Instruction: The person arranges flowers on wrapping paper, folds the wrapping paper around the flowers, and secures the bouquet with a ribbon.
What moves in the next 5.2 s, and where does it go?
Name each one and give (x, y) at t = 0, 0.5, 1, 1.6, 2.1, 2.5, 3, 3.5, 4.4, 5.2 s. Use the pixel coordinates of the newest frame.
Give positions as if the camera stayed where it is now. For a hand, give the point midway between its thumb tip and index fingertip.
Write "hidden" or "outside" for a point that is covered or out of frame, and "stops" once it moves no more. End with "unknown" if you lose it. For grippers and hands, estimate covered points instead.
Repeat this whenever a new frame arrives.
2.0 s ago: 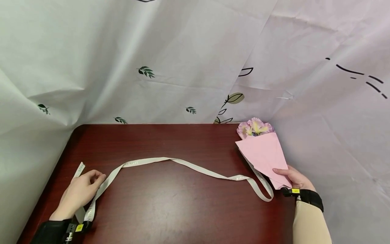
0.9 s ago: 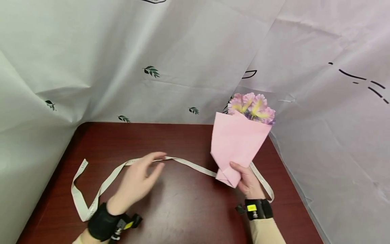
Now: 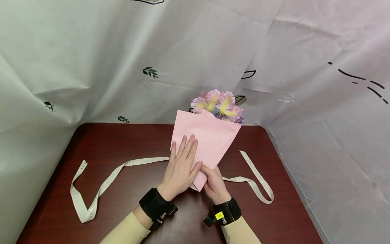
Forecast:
flower bouquet in pink wrapping paper: (207, 138) (204, 138) (211, 135) (211, 135) (204, 136) (198, 138) (191, 141) (184, 146) (184, 146) (200, 136)
left hand: (200, 152) (198, 134) (190, 137) (192, 147) (190, 152) (186, 152) (180, 143) (171, 136) (171, 135) (182, 161)
right hand: (199, 161) (192, 166) (195, 163) (197, 161) (196, 160) (196, 162) (190, 167) (187, 171) (187, 171) (196, 160)

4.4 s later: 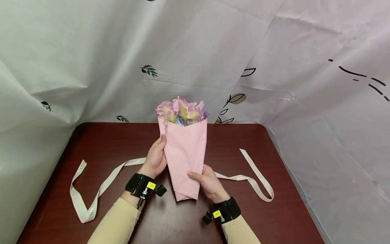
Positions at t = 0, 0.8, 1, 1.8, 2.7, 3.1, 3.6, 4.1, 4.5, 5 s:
flower bouquet in pink wrapping paper: (184, 146) (200, 135) (202, 134) (199, 136) (192, 141) (190, 142) (190, 149) (187, 156) stops
long white ribbon: (144, 161) (144, 161) (144, 161) (144, 161) (144, 161) (144, 161) (171, 165) (170, 167) (169, 168) (166, 168)
left hand: (170, 134) (182, 160) (182, 165) (181, 161) (173, 140) (169, 146) (171, 169) (171, 173) (171, 174) (159, 170)
right hand: (187, 171) (196, 159) (197, 157) (195, 160) (190, 167) (190, 165) (190, 168) (189, 169) (197, 166) (211, 174)

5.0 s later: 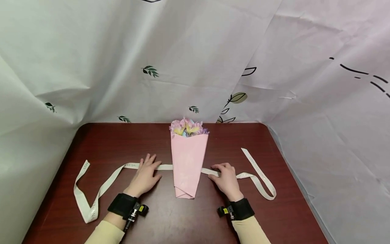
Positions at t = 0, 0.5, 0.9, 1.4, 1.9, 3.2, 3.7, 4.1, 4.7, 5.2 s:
long white ribbon: (168, 167) (168, 168) (170, 169) (172, 171) (171, 173) (207, 148) (202, 152) (200, 150) (201, 151) (196, 150)
left hand: (161, 170) (135, 172) (130, 170) (133, 165) (154, 142) (210, 121) (204, 127) (199, 124) (195, 123) (198, 126)
right hand: (212, 173) (227, 178) (232, 175) (248, 164) (246, 143) (205, 99) (207, 102) (213, 122) (192, 146) (191, 148)

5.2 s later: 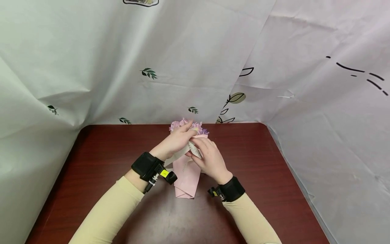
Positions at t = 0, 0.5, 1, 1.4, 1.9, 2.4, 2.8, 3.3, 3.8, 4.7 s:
left hand: (196, 126) (198, 129) (195, 129) (194, 135) (185, 150) (193, 155) (190, 157) (188, 158) (184, 159) (171, 159)
right hand: (189, 148) (191, 150) (192, 148) (198, 147) (197, 149) (196, 151) (196, 154) (202, 152) (203, 155) (214, 147)

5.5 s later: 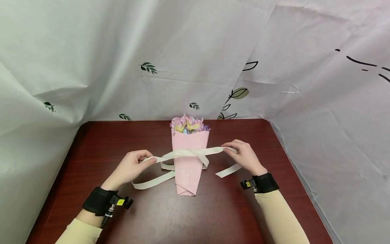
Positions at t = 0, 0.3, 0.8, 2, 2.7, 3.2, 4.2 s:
long white ribbon: (187, 153) (186, 161) (187, 163) (188, 167) stops
left hand: (156, 163) (152, 168) (145, 173) (160, 173) (161, 176) (153, 175) (138, 176)
right hand: (224, 150) (228, 153) (238, 158) (222, 167) (219, 169) (226, 168) (236, 169)

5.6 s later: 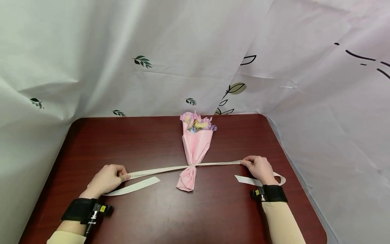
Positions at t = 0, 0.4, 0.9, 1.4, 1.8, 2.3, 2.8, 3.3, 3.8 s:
flower bouquet in pink wrapping paper: (196, 148) (196, 148) (196, 148) (185, 148) stops
left hand: (127, 179) (147, 165) (173, 175) (174, 183) (162, 178) (168, 167) (176, 157) (176, 158) (180, 161)
right hand: (245, 164) (235, 163) (208, 164) (201, 159) (213, 162) (217, 164) (219, 167) (229, 162) (218, 147)

